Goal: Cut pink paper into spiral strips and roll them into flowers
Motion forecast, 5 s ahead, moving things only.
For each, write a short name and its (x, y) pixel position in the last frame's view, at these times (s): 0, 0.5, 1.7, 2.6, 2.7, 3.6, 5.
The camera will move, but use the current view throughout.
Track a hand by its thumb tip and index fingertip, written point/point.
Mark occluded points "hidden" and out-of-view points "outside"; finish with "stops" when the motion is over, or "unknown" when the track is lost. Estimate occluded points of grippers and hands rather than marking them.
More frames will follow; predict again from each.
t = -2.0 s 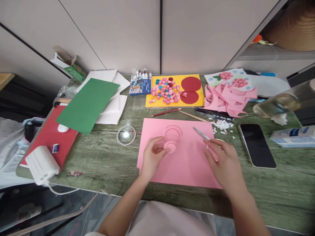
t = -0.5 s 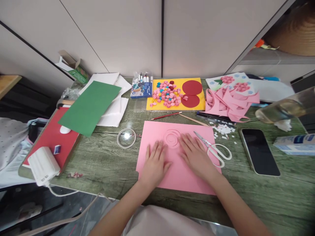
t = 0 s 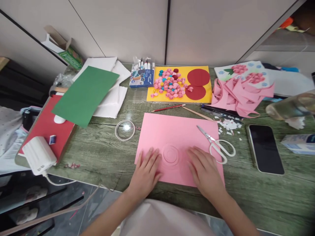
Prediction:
pink paper spiral: (171, 155) (177, 152) (178, 148) (178, 147) (178, 147) (181, 148) (181, 148)
white tape roll: (125, 130) (125, 130) (125, 130) (125, 130) (125, 130) (165, 160) (169, 156)
left hand: (160, 172)/(162, 156) (158, 151)/(160, 137) (172, 173)/(172, 151) (166, 171)/(169, 155) (164, 168)/(167, 153) (168, 173)/(167, 173) (175, 173)/(176, 176)
right hand: (188, 165)/(184, 154) (175, 169)/(176, 153) (179, 160)/(178, 144) (177, 160)/(178, 144) (177, 160)/(178, 143) (188, 175)/(182, 158) (184, 170)/(181, 165)

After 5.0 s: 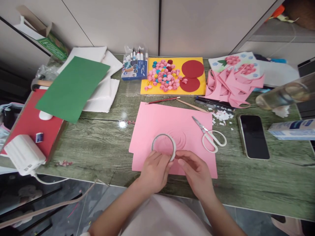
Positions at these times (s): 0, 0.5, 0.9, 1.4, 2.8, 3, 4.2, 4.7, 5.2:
white tape roll: (163, 147) (163, 144) (164, 141) (162, 139) (124, 122) stops
small white piece of tape: hidden hidden hidden hidden (175, 158) (175, 159) (188, 146) (175, 138) (174, 138)
left hand: (170, 163)/(171, 166) (170, 158)/(170, 162) (171, 154)/(170, 157) (170, 153)/(169, 155) (173, 154)/(171, 161) (173, 156)/(171, 160) (168, 149)/(171, 142) stops
right hand: (178, 160)/(176, 155) (178, 159)/(176, 159) (182, 153)/(181, 148) (180, 150)/(179, 150) (184, 170)/(176, 159) (185, 170)/(175, 160) (190, 145)/(191, 146) (178, 137)/(179, 140) (176, 136)/(178, 139)

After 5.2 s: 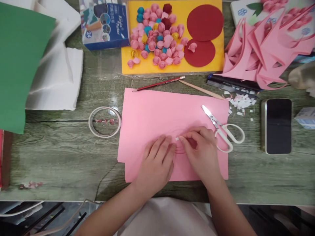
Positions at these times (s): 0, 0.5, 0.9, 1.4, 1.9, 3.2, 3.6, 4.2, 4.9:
pink paper spiral: (179, 144) (179, 144) (179, 144) (179, 144) (179, 144) (177, 140) (173, 139) (181, 161) (186, 168)
left hand: (171, 158)/(176, 145) (173, 158)/(177, 142) (174, 157)/(176, 142) (175, 158)/(176, 142) (175, 158)/(177, 142) (169, 126)/(163, 116) unknown
right hand: (181, 137)/(183, 140) (180, 137)/(183, 140) (184, 139)/(186, 140) (190, 149)/(178, 140) (188, 147)/(181, 139) (180, 130)/(181, 119) (173, 126)/(173, 116) (189, 138)/(187, 129) (203, 151)/(201, 145)

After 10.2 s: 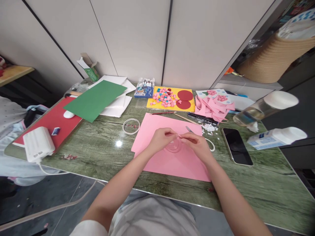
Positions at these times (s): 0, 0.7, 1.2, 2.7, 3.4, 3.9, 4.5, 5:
left hand: (177, 136)/(178, 137) (178, 137)/(179, 138) (179, 137)/(180, 138) (179, 137)/(180, 138) (179, 139)/(181, 139) (179, 139)/(181, 138) (178, 140)/(183, 139) (179, 142)/(183, 141)
right hand: (181, 140)/(179, 138) (181, 139)/(181, 139) (181, 140)/(181, 139) (182, 139)/(181, 138) (182, 139)/(183, 139) (182, 140)/(184, 140) (182, 140)/(185, 142) (182, 141)/(186, 142)

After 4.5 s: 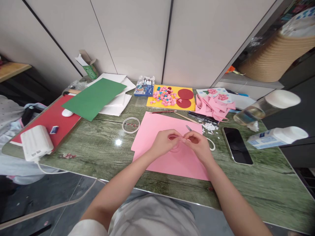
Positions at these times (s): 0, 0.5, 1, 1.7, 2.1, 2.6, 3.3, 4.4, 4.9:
left hand: (178, 139)/(183, 139) (179, 141)/(184, 140) (181, 142)/(184, 139) (177, 142)/(185, 137) (179, 145)/(185, 143) (185, 147)/(188, 145) (182, 138)/(183, 139) (181, 139)/(182, 129) (184, 141)/(184, 133)
right hand: (182, 139)/(185, 141) (182, 140)/(186, 141) (182, 139)/(184, 138) (183, 139)/(187, 140) (180, 141)/(187, 143) (181, 143)/(189, 144) (182, 141)/(188, 140) (185, 137)/(182, 134) (183, 139)/(184, 140)

